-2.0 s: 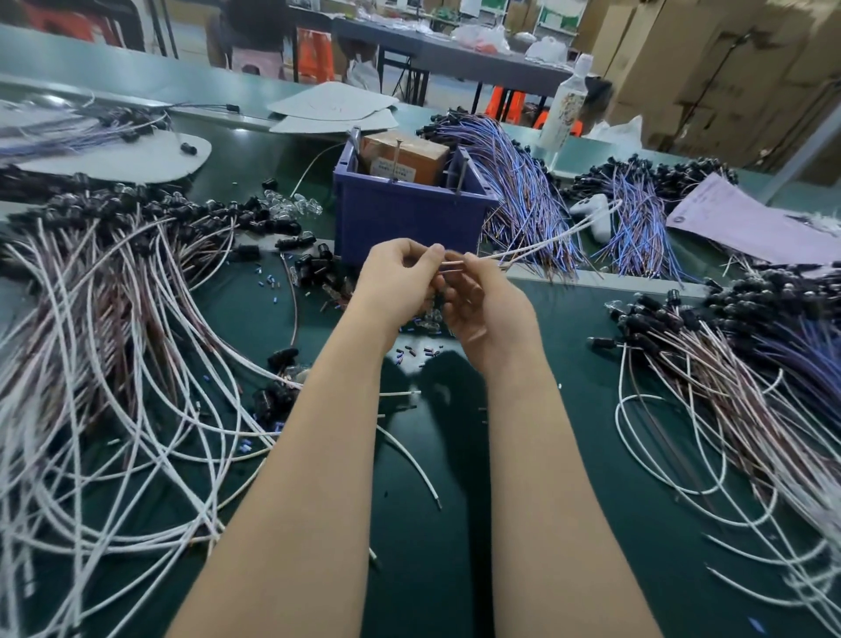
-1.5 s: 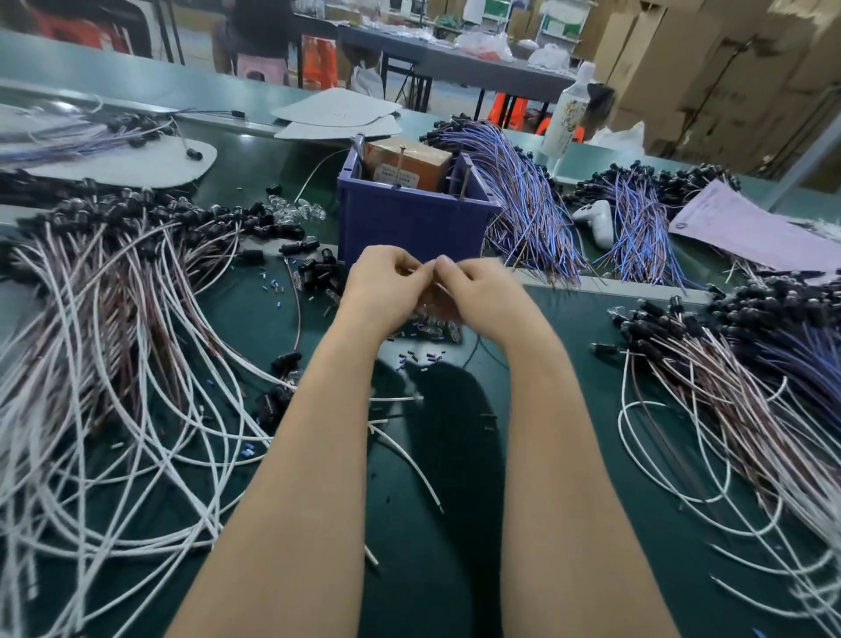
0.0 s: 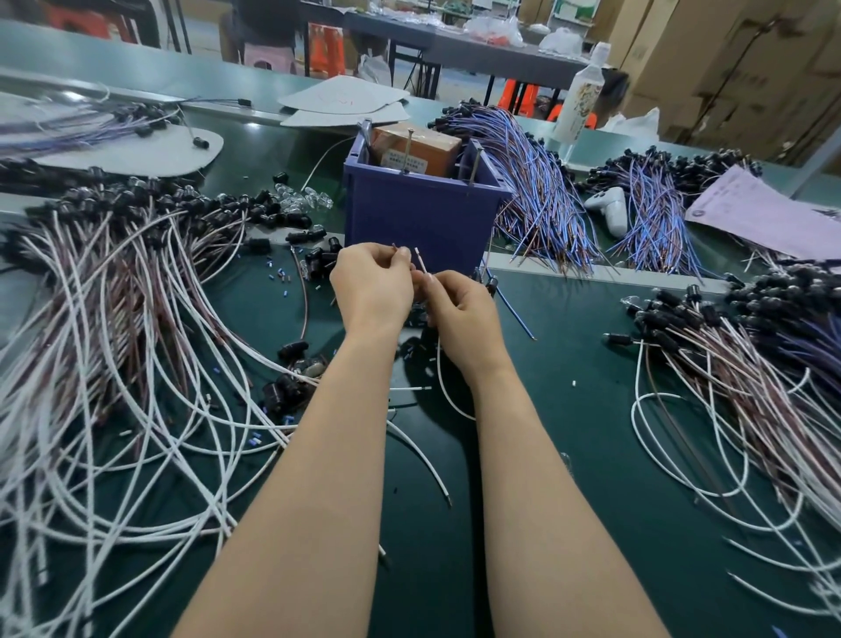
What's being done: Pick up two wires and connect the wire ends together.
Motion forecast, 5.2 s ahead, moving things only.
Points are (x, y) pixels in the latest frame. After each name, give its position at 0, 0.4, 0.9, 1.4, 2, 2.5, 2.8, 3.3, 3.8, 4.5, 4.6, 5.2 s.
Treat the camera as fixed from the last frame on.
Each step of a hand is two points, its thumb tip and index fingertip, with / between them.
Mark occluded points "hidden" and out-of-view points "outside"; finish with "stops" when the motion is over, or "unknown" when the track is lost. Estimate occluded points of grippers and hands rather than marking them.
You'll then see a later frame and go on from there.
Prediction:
white and brown wire pair with black bulb socket: (438, 345) (441, 346) (437, 343) (434, 342) (428, 334) (429, 374) (425, 359) (419, 372) (409, 372) (397, 351) (399, 349) (392, 341)
left hand: (403, 252)/(416, 263) (369, 232)/(384, 242) (429, 254)/(437, 263) (360, 202)/(378, 214) (429, 252)/(444, 260) (362, 225)/(378, 240) (379, 237)/(395, 253) (408, 313)/(413, 327) (392, 280)/(403, 292) (381, 218)/(388, 215) (381, 217)/(386, 211) (391, 198)/(398, 193)
right hand: (424, 273)/(412, 294) (429, 276)/(422, 300) (424, 274)/(411, 290) (421, 278)/(412, 300) (428, 265)/(410, 273) (487, 257)/(473, 244) (485, 228)/(481, 228) (465, 280)/(457, 280) (475, 246)/(466, 246) (478, 236)/(474, 213) (478, 234)/(478, 211) (469, 223)/(467, 203)

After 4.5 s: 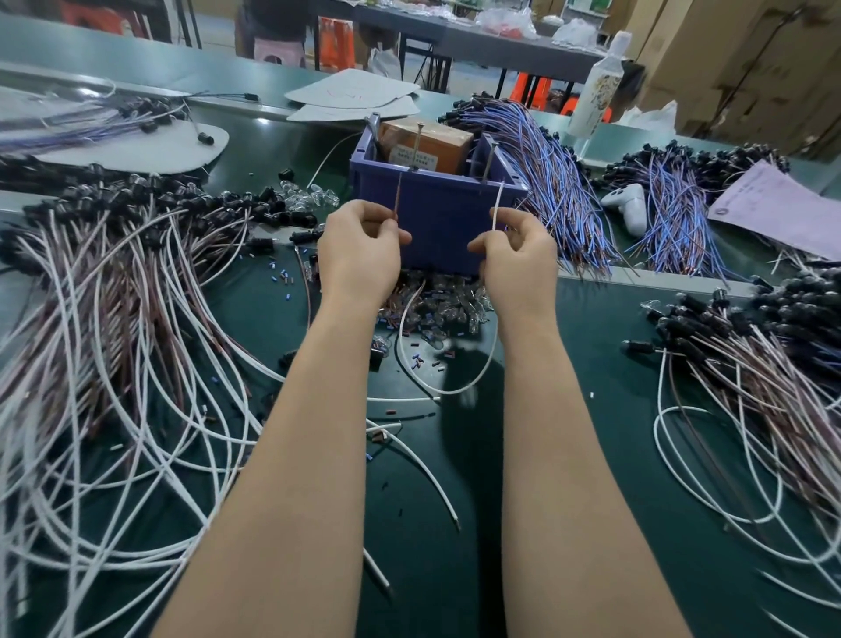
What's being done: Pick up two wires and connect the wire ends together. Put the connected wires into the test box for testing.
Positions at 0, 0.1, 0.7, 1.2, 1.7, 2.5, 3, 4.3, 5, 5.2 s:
left hand: (388, 218)/(395, 215) (387, 217)/(392, 211) (398, 197)/(405, 192) (403, 195)/(410, 190) (409, 195)/(417, 190) (410, 196)/(418, 191) (416, 196)/(421, 189) (413, 250)/(408, 256) (479, 224)/(481, 238) (450, 212)/(450, 222)
right hand: (490, 238)/(486, 213) (490, 235)/(491, 211) (481, 223)/(478, 202) (480, 224)/(476, 204) (481, 230)/(474, 205) (482, 226)/(475, 203) (481, 225)/(474, 200) (427, 263)/(417, 250) (511, 243)/(503, 247) (467, 284)/(464, 282)

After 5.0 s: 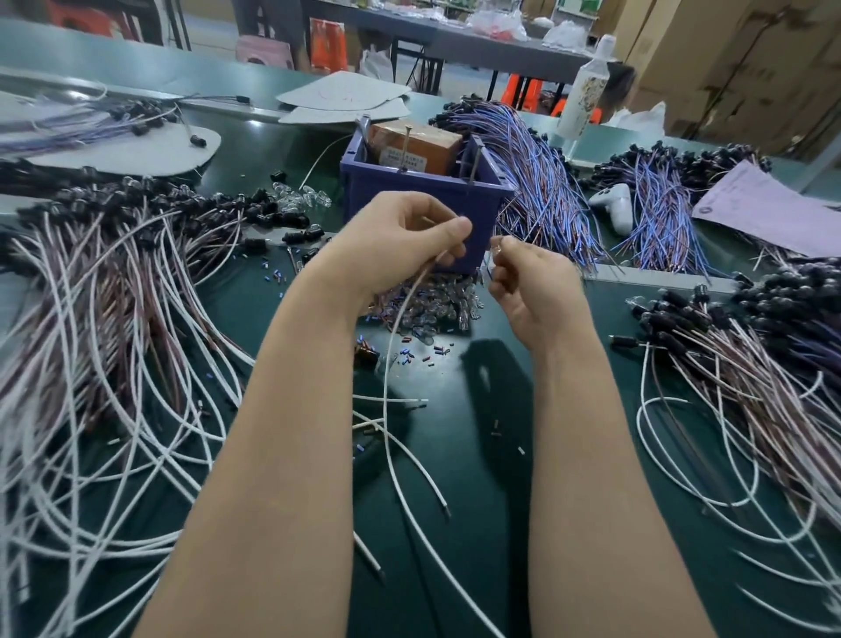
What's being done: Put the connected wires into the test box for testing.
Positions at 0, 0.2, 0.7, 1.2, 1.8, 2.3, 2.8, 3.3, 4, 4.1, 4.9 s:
left hand: (465, 224)/(467, 237) (437, 213)/(437, 222) (419, 260)/(432, 242) (415, 271)/(428, 256) (411, 259)/(425, 246) (433, 247)/(441, 253) (445, 249)/(448, 255) (451, 248)/(447, 251) (447, 260)/(445, 268) (440, 255)/(442, 249) (432, 255)/(434, 239)
right hand: (497, 242)/(490, 246) (456, 283)/(452, 280) (419, 312)/(402, 293) (419, 292)/(415, 290) (432, 247)/(421, 237) (443, 231)/(445, 237) (462, 222)/(460, 230) (455, 219)/(458, 219) (451, 230)/(451, 236) (445, 239)/(454, 234) (438, 266)/(425, 259)

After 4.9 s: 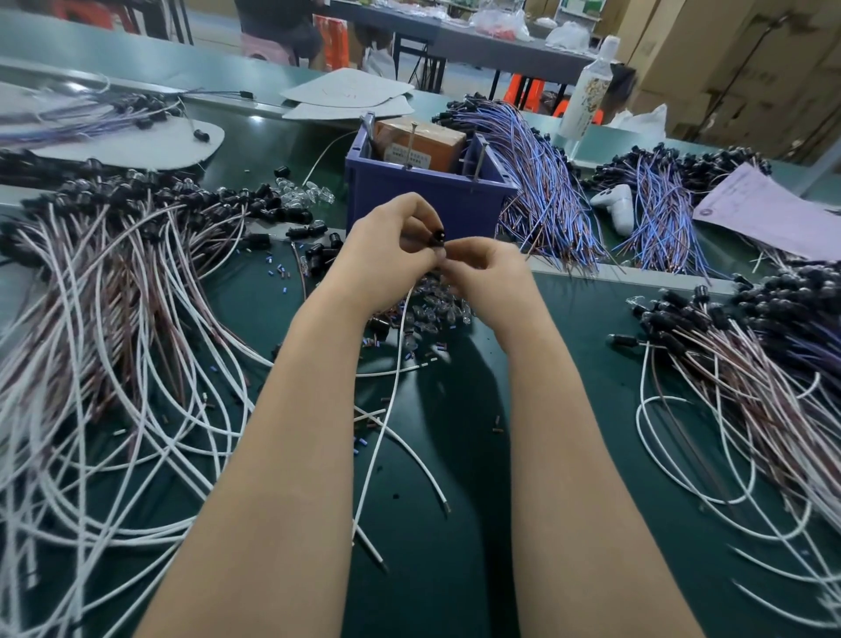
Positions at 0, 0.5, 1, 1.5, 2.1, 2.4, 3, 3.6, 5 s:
white and brown wire pair with black bulb socket: (399, 355) (403, 352) (432, 351) (447, 352) (441, 348) (441, 347) (423, 340) (405, 338) (398, 350)
small clear bulb: hidden hidden hidden hidden hidden hidden hidden (455, 298) (463, 217)
left hand: (439, 253)/(443, 236) (447, 254)/(458, 241) (429, 233)/(428, 225) (439, 237)/(433, 228) (451, 230)/(454, 217) (454, 238)/(463, 223) (438, 205)/(450, 183) (444, 217)/(457, 201) (457, 231)/(461, 222)
right hand: (444, 263)/(432, 256) (436, 262)/(437, 273) (430, 255)/(427, 254) (436, 246)/(430, 253) (446, 236)/(446, 253) (449, 241)/(448, 253) (505, 273)/(492, 280) (457, 292)/(451, 293) (465, 213)/(458, 212)

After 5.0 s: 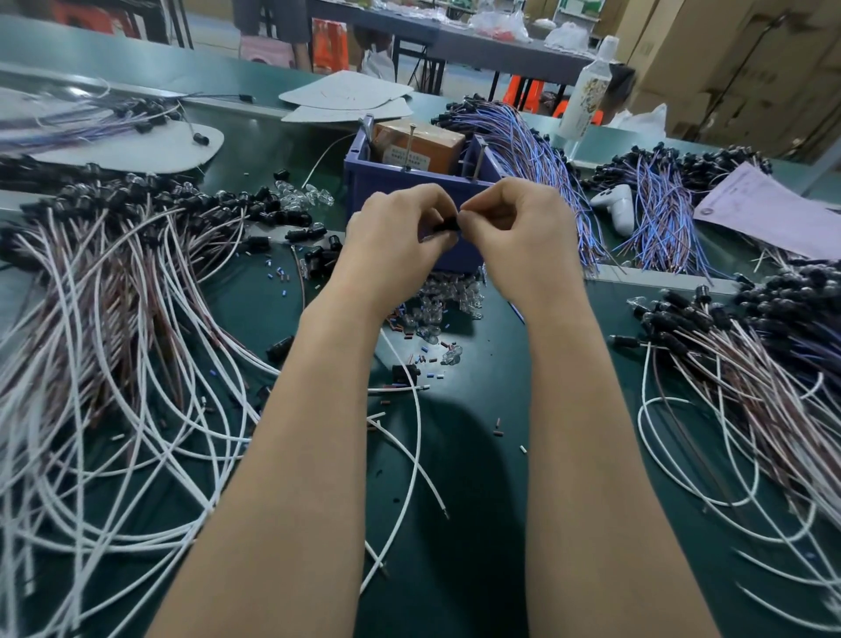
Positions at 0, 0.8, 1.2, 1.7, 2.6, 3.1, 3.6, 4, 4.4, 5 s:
white and brown wire pair with black bulb socket: (397, 353) (394, 346) (406, 335) (462, 197) (423, 258) (420, 334) stops
small clear bulb: (461, 218) (472, 205) hidden hidden hidden hidden hidden hidden hidden hidden
left hand: (456, 233)/(459, 223) (466, 219)/(461, 216) (494, 218)/(470, 213) (405, 157)/(433, 156) (328, 165)/(367, 181) (402, 214)/(428, 241) (409, 210)/(436, 239) stops
right hand: (463, 215)/(456, 213) (472, 202)/(469, 203) (507, 203)/(502, 212) (584, 238)/(567, 242) (466, 247)/(443, 250) (500, 223)/(489, 207) (495, 227)/(486, 207) (483, 226)/(475, 196) stops

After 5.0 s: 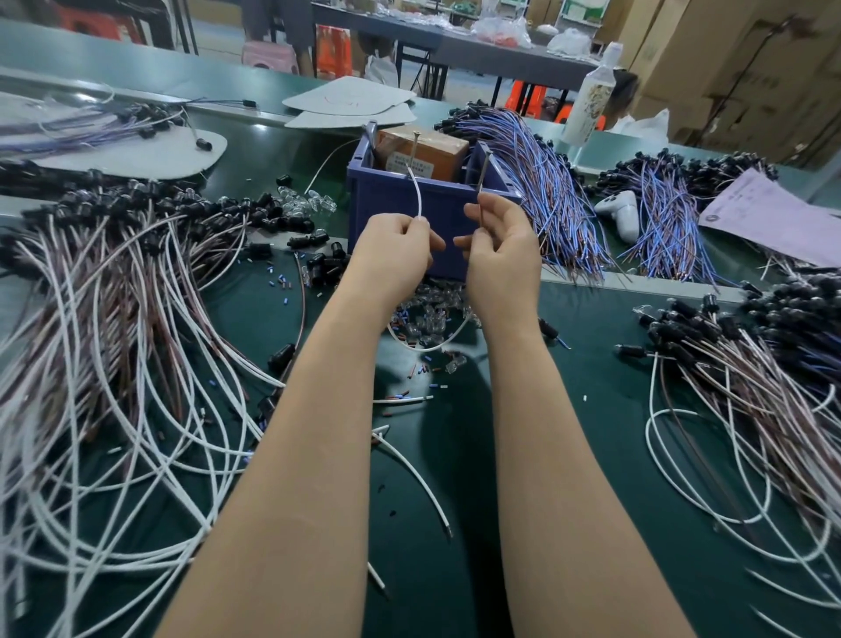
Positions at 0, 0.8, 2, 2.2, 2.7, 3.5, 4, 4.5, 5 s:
white and brown wire pair with black bulb socket: (420, 349) (418, 350) (275, 382) (268, 386) (254, 398) (362, 317) (271, 359) (265, 343) (266, 341)
small clear bulb: hidden hidden (479, 227) (479, 241) (466, 233) (490, 267) hidden hidden hidden
small clear bulb: hidden hidden hidden hidden hidden hidden hidden (485, 296) (450, 204)
left hand: (419, 216)/(444, 246) (402, 219)/(426, 249) (479, 215)/(471, 236) (478, 237)/(469, 262) (458, 232)/(458, 252) (455, 248)/(444, 277) (435, 217)/(442, 211) (426, 229)/(438, 217) (427, 231)/(445, 216)
right hand: (484, 232)/(479, 198) (472, 241)/(458, 214) (467, 234)/(463, 237) (474, 247)/(470, 246) (463, 235)/(458, 236) (482, 259)/(475, 268) (476, 303)/(467, 287) (478, 289)/(466, 284) (458, 202)/(462, 190)

